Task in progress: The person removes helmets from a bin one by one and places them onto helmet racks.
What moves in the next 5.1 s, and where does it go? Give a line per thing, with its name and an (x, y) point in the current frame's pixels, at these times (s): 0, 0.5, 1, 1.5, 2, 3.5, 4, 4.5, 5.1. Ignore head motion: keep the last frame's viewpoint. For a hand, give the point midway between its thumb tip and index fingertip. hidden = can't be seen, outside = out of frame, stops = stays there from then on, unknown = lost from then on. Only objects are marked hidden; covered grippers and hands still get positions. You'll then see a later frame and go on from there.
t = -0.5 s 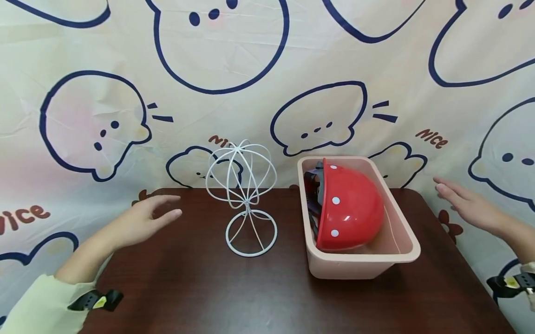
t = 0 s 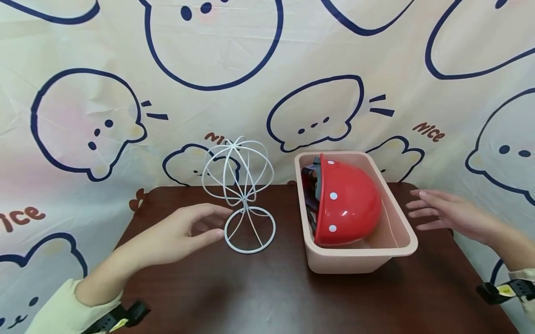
red hard hat: (345, 200) (345, 200) (345, 200) (347, 201) (347, 201) (352, 176) (353, 155) (354, 147) (343, 135)
left hand: (224, 224) (287, 219) (310, 200) (325, 201) (327, 204) (313, 173) (308, 161) (307, 157) (294, 167)
right hand: (411, 195) (395, 209) (392, 212) (394, 211) (394, 212) (393, 213) (399, 197) (377, 189) (379, 171)

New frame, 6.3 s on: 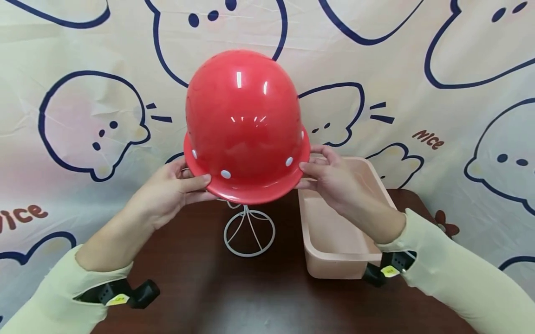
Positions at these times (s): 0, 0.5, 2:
red hard hat: (245, 125) (237, 143) (237, 171)
left hand: (208, 166) (200, 177) (201, 198)
right hand: (296, 155) (282, 168) (275, 193)

